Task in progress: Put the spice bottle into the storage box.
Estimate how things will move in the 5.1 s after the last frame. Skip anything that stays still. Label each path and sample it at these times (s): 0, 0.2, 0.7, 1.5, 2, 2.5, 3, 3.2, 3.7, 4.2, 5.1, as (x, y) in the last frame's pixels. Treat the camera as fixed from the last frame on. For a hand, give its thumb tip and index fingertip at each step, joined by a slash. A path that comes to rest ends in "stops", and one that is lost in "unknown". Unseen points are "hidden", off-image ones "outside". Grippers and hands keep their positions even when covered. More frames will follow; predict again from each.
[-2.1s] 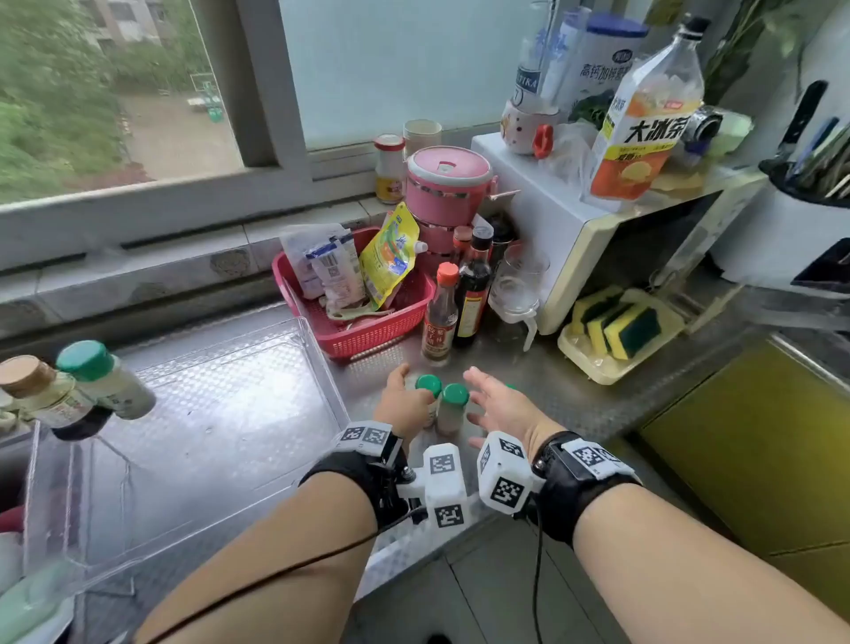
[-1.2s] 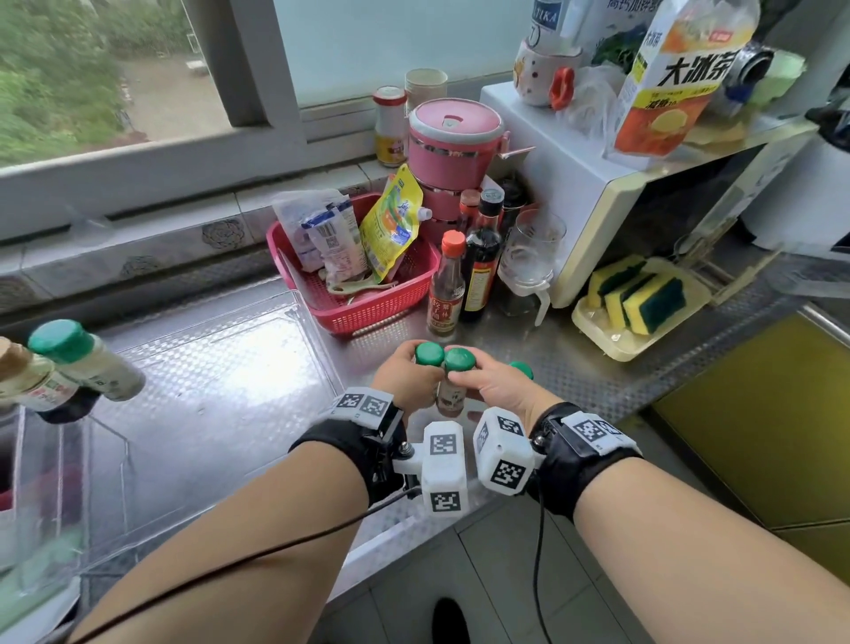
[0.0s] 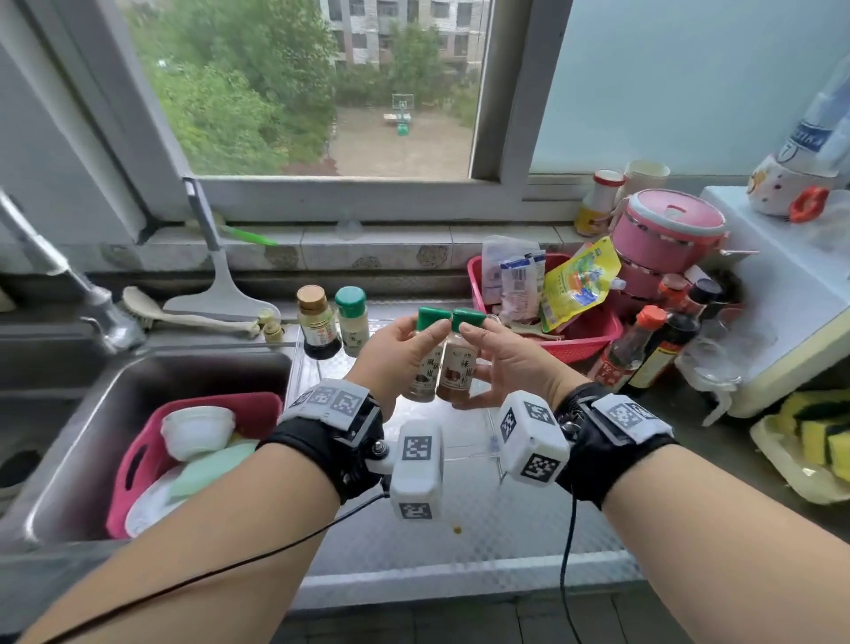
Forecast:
green-capped spice bottle: (426, 356) (388, 362) (340, 364) (339, 365) (337, 371) (335, 372) (378, 371) (395, 372) (418, 322) (414, 322) (410, 321)
green-capped bottle of orange spice: (461, 355) (421, 349) (382, 320) stops
left hand: (450, 321)/(448, 323) (409, 326)/(407, 328) (353, 333)/(349, 330) (349, 334)/(347, 332) (344, 338)/(342, 336) (339, 337)/(341, 339) (385, 339)/(385, 336) (405, 340)/(405, 337) (358, 337)/(376, 346) (357, 340)/(372, 349) (453, 324)/(462, 329)
right hand: (456, 331)/(447, 326) (417, 329)/(411, 323) (373, 317)/(375, 297) (366, 321)/(370, 300) (368, 321)/(370, 299) (368, 321)/(370, 299) (376, 381)/(381, 373) (392, 391)/(395, 380) (404, 344)/(413, 314) (399, 343)/(408, 318) (493, 313)/(500, 302)

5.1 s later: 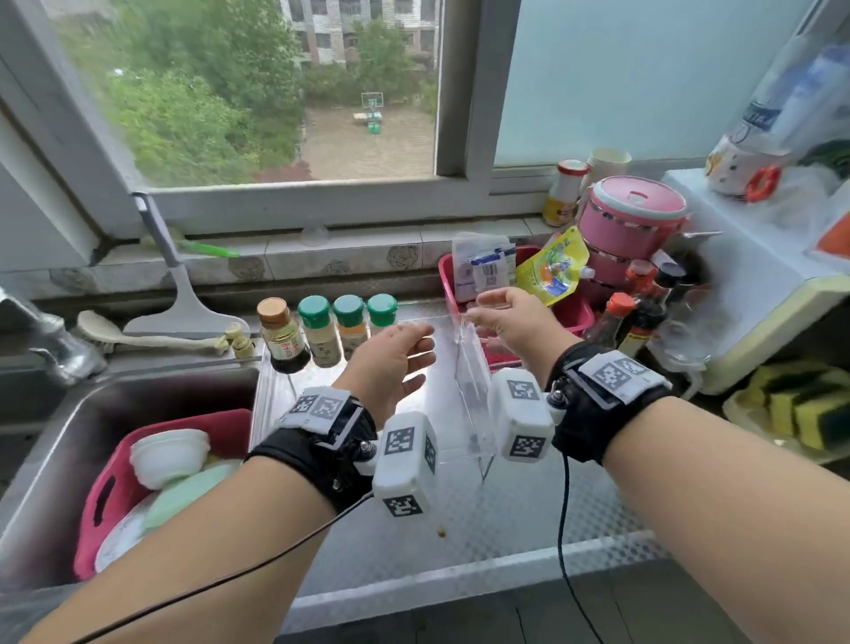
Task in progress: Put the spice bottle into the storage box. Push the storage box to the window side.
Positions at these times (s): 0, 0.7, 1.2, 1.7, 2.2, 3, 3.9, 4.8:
green-capped bottle of white spice: hidden (678, 461) (674, 460) (684, 429) (597, 353) (415, 321) (372, 241) (372, 241)
left hand: (427, 328)/(437, 332) (640, 393)/(643, 397) (637, 446)/(645, 435) (642, 454)/(661, 440) (579, 398)/(575, 370) (371, 358)/(380, 353) (311, 334)/(325, 334) (242, 405)/(254, 393)
right hand: (468, 314)/(475, 302) (653, 394)/(656, 387) (654, 454)/(659, 432) (677, 387)/(678, 411) (587, 326)/(575, 337) (414, 316)/(416, 303) (425, 321)/(445, 299) (456, 364)/(472, 368)

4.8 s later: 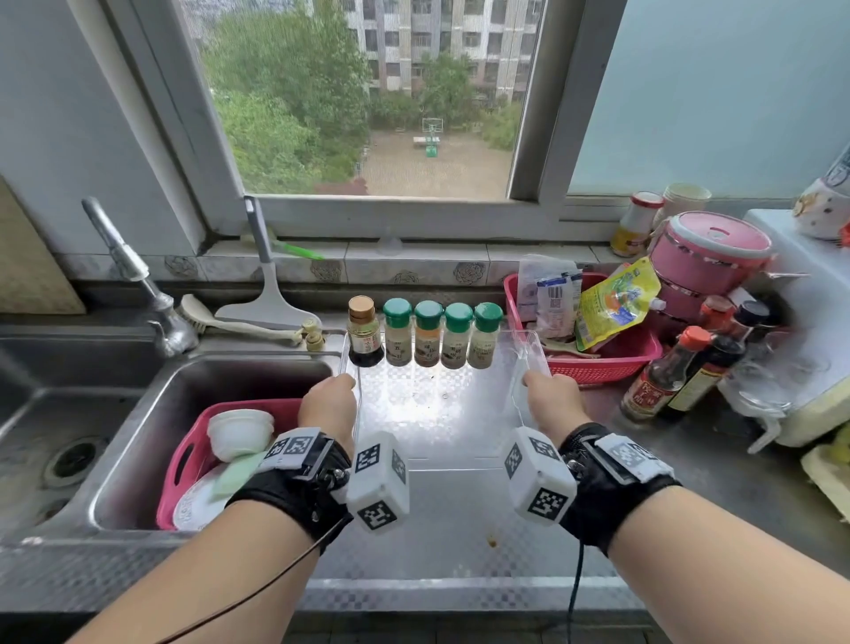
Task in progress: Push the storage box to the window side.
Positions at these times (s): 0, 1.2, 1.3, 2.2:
clear plastic storage box: (442, 396) (437, 323) (436, 318) (432, 302)
left hand: (325, 389)/(333, 380) (356, 306)/(354, 321) (354, 298)/(359, 317) (353, 285)/(366, 296)
right hand: (522, 376)/(533, 383) (530, 305)/(525, 313) (529, 301)/(524, 308) (522, 280)/(522, 288)

